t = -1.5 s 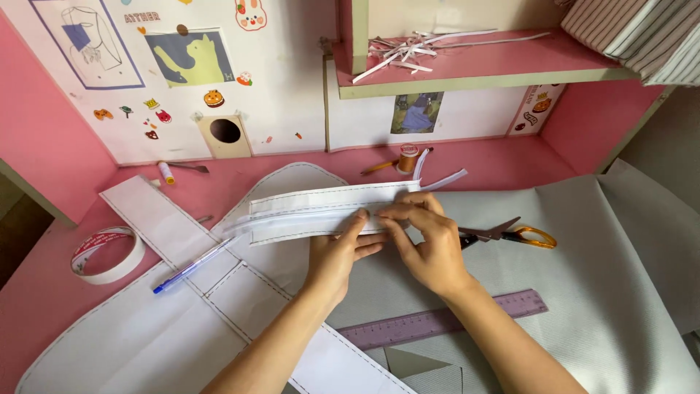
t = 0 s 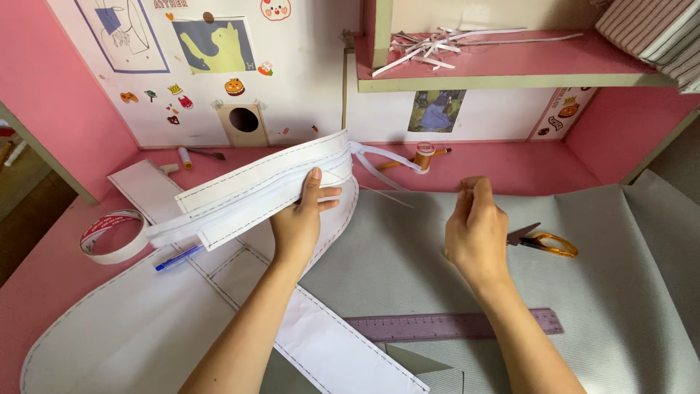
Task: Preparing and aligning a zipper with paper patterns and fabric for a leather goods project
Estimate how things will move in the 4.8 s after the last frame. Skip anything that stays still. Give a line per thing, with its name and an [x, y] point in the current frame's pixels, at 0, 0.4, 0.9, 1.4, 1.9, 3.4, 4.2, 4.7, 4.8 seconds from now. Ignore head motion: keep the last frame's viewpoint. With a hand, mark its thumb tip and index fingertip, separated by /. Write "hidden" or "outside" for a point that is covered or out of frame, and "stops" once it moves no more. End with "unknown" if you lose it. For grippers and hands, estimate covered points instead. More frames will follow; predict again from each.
white and grey panel with zipper: [268, 186] [307, 195] [336, 215] [330, 200] [332, 196] [349, 206] [385, 236] [362, 230] [366, 230]
sewing needle with thread: [396, 199] [413, 245] [421, 265] [389, 246] [377, 238] [386, 238] [398, 245] [383, 249] [379, 247]
left hand: [316, 169]/[324, 177] [362, 194]/[339, 174] [392, 212]/[379, 200] [361, 193]/[361, 220] [363, 193]/[363, 207] [382, 203]/[376, 202] [385, 232]/[393, 226] [374, 213]/[381, 224] [377, 212]/[378, 228]
right hand: [466, 197]/[460, 192] [418, 205]/[404, 197] [398, 217]/[397, 229] [416, 205]/[407, 215] [430, 205]/[409, 189] [401, 223]/[384, 223] [402, 224]/[393, 241] [392, 217]/[385, 236] [394, 216]/[386, 236]

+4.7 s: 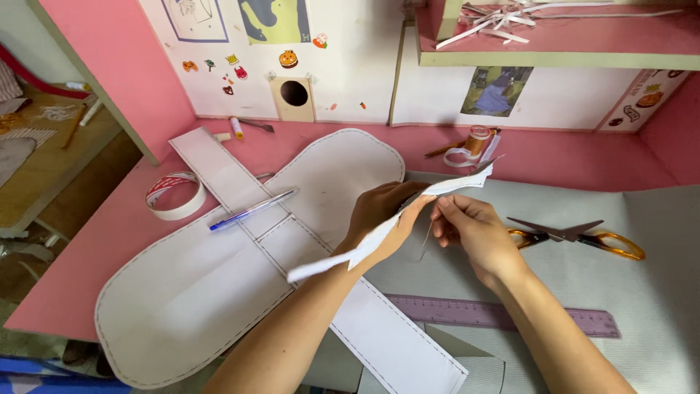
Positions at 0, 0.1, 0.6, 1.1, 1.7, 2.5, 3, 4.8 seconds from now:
white and grey panel with zipper: [409, 208] [413, 208] [411, 190] [415, 196] [443, 221] [446, 229] [442, 232] [391, 157]
left hand: [425, 190]/[431, 203] [430, 189]/[428, 207] [426, 181]/[416, 200] [435, 190]/[430, 192] [417, 222]/[443, 220] [421, 234]/[444, 225] [410, 229]/[440, 219] [379, 155]/[383, 163]
right hand: [440, 198]/[431, 217] [442, 198]/[431, 218] [436, 200]/[428, 217] [449, 198]/[441, 219] [445, 208]/[443, 236] [455, 202]/[452, 211] [448, 208]/[446, 203] [531, 175]/[546, 195]

